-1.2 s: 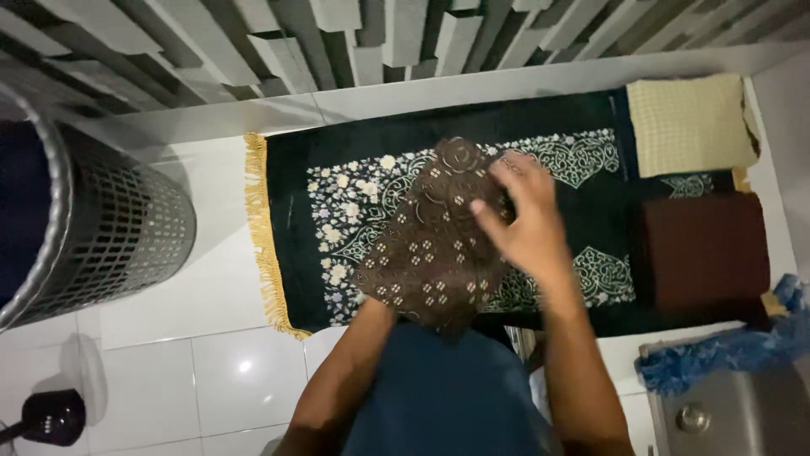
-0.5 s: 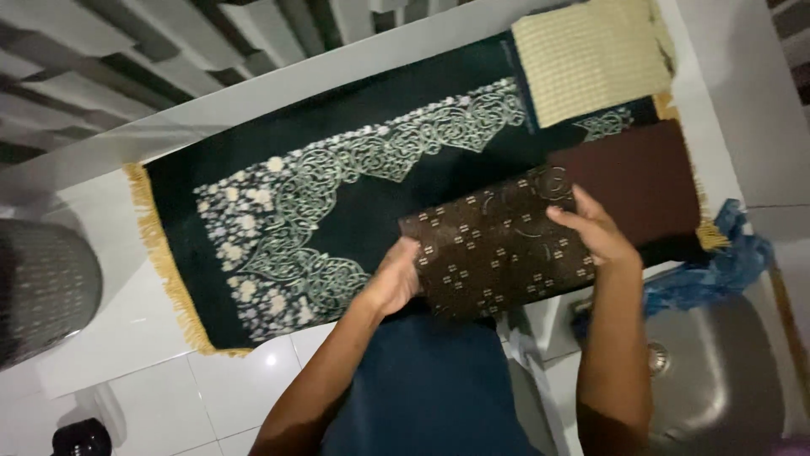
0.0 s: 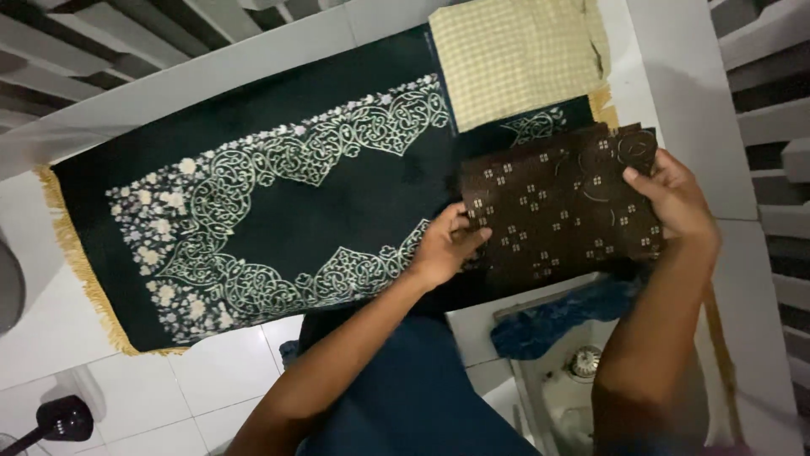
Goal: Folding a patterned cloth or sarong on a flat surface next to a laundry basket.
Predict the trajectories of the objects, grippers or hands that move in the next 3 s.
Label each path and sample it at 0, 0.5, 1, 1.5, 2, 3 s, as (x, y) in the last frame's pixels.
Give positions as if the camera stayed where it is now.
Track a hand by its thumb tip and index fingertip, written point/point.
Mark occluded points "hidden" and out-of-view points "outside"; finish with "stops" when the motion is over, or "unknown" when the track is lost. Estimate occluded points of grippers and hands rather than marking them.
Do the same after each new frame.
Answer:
brown patterned folded cloth: (562, 206) (572, 193) (584, 192) (609, 181) stops
left hand: (486, 233)/(480, 209) (491, 222)/(479, 219) (487, 223)/(472, 229) (546, 221)/(540, 180) (532, 232)/(511, 186) (520, 238)/(502, 185)
right hand: (625, 170)/(630, 145) (619, 162)/(605, 155) (619, 161)/(612, 150) (553, 197)/(556, 163) (557, 198)/(568, 154) (548, 202)/(560, 159)

